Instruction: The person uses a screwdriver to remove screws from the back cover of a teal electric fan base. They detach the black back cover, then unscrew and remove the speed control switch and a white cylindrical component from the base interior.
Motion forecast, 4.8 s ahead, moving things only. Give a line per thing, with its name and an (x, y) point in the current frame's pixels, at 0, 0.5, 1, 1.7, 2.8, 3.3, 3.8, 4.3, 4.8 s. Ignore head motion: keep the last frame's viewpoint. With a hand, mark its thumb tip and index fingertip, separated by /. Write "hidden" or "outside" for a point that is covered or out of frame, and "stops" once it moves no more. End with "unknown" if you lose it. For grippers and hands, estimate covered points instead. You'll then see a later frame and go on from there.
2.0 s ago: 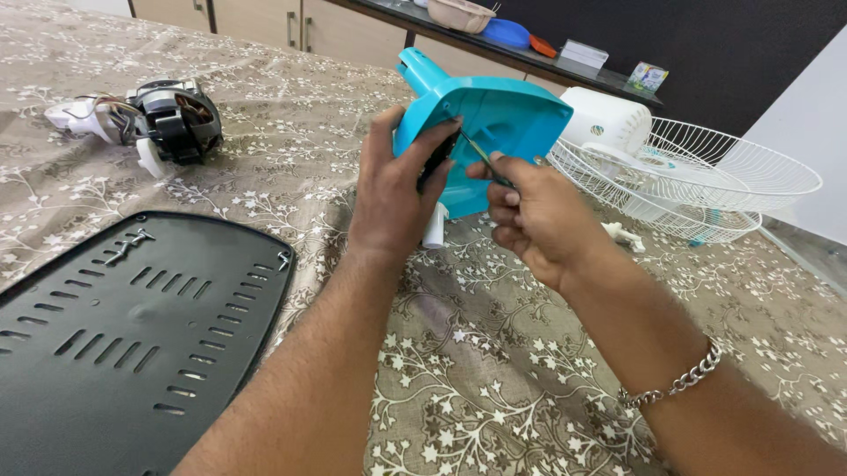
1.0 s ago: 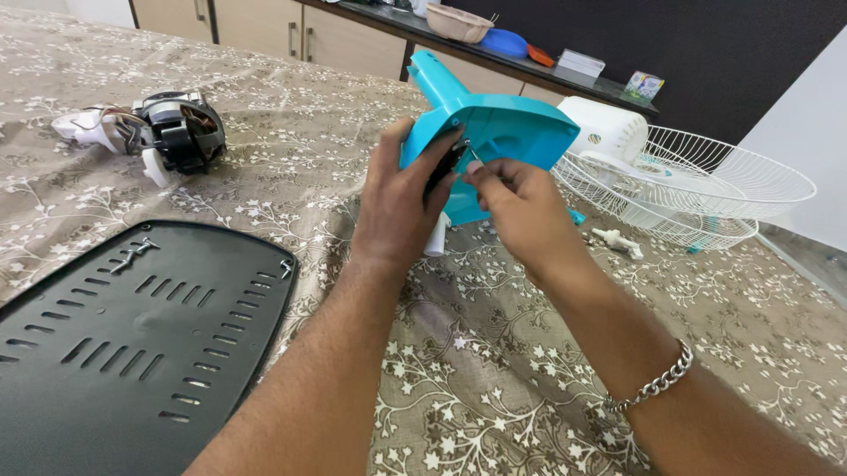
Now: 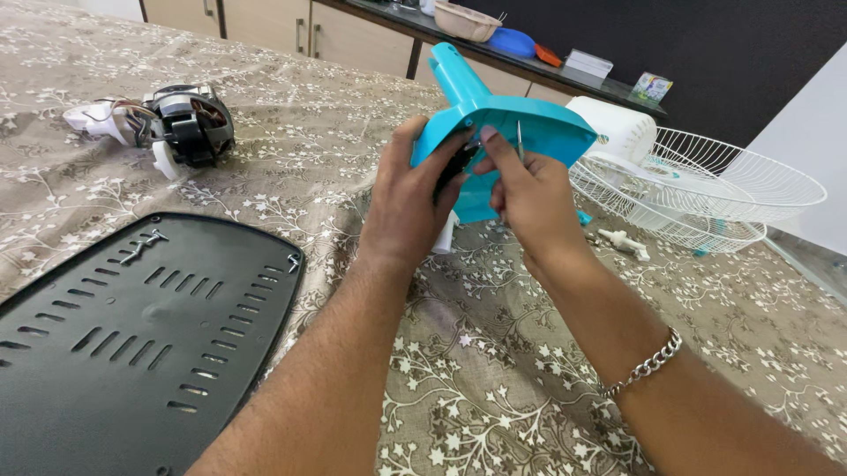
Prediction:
teal fan base: (506, 145) (506, 144) (505, 143) (502, 143) (502, 144) (505, 145) (486, 143) (460, 133) (460, 133)
green-handled screwdriver: (520, 151) (525, 152) (514, 147) (520, 149) (514, 147) (509, 142) (523, 152) (512, 195) (503, 200)
black speed control switch: (454, 168) (454, 168) (452, 167) (450, 167) (450, 164) (451, 162) (440, 149) (425, 139) (425, 139)
white cylindrical capacitor: (443, 237) (445, 236) (444, 235) (441, 236) (443, 234) (443, 234) (442, 232) (439, 225) (437, 219)
small metal screw: hidden hidden hidden (474, 145) (471, 143) (474, 143) (481, 150) (476, 174) (471, 195)
left hand: (460, 178)/(465, 130) (458, 180)/(467, 130) (458, 179)/(466, 132) (459, 178)/(464, 130) (463, 178)/(463, 132) (458, 177)/(459, 132) (446, 176)/(441, 118) (468, 188)/(473, 151) (469, 207)/(473, 190)
right hand: (492, 135)/(480, 176) (488, 136)/(480, 154) (487, 131)/(473, 152) (469, 150)/(483, 152) (469, 145)/(483, 152) (474, 154)/(492, 143) (478, 155)/(487, 158) (482, 192)/(477, 203) (478, 208)/(464, 207)

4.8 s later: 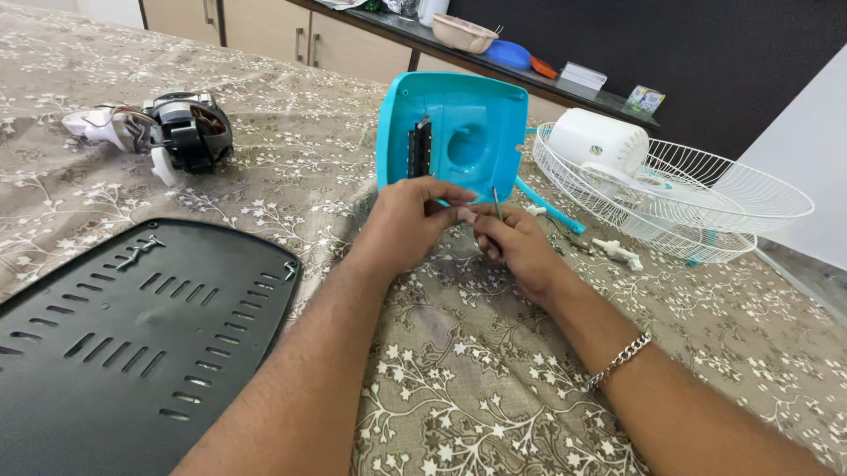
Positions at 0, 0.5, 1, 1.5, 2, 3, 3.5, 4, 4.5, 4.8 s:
teal fan base: (454, 143) (454, 143) (454, 143) (460, 150) (458, 151) (466, 150) (467, 150) (473, 155) (463, 148) (461, 147)
green-handled screwdriver: (499, 212) (494, 216) (501, 217) hidden hidden (464, 247) stops
black speed control switch: (420, 149) (420, 149) (420, 149) (428, 156) (415, 153) (426, 133) (427, 131) (431, 141) (425, 130) (422, 132)
left hand: (465, 218)/(469, 201) (301, 274)/(293, 272) (316, 215)/(271, 226) (411, 194)/(374, 143) (378, 159)/(356, 118) (420, 156)/(403, 134) (422, 150)/(402, 121) (440, 160)/(413, 115) (424, 152)/(401, 111) (433, 157)/(398, 115)
right hand: (474, 219)/(461, 218) (464, 221)/(455, 221) (495, 204)/(480, 200) (501, 245)/(504, 218) (462, 237)/(467, 212) (442, 252)/(447, 229) (446, 254)/(446, 232) (446, 253)/(443, 236) (442, 251)/(452, 226) (443, 251)/(452, 223)

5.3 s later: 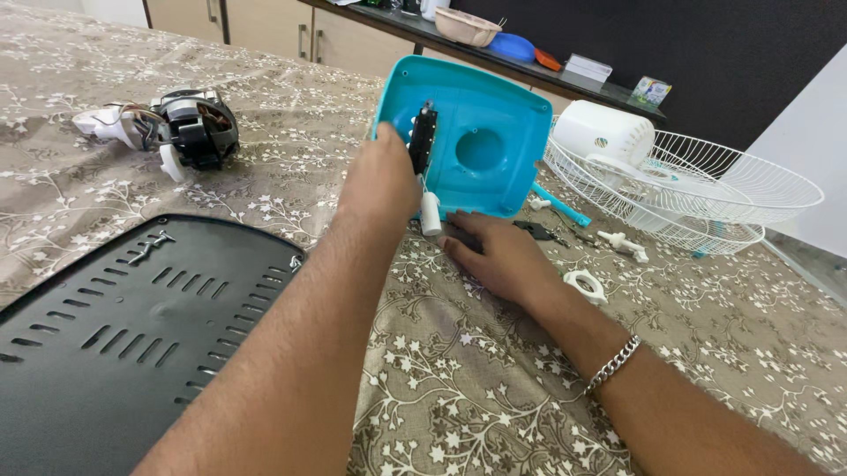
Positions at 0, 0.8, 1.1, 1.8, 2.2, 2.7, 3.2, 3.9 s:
black speed control switch: (422, 139) (423, 151) (428, 157) (459, 157) (453, 186) (418, 175) (437, 201) (465, 237)
white cylindrical capacitor: (430, 214) (429, 219) (427, 227) (462, 244) (490, 254) (491, 257) (509, 241) (500, 247)
left hand: (399, 169)/(386, 144) (430, 173)/(396, 166) (426, 180)/(399, 154) (449, 169)/(438, 161) (442, 183)/(449, 184) (433, 162)/(441, 174) (488, 219)/(454, 174) (465, 190)/(465, 194)
right hand: (445, 243)/(450, 218) (443, 246)/(448, 218) (446, 248)/(450, 220) (472, 202)/(461, 202) (488, 203)/(476, 204) (472, 198)/(464, 206) (513, 190)/(499, 187) (480, 195)/(474, 200)

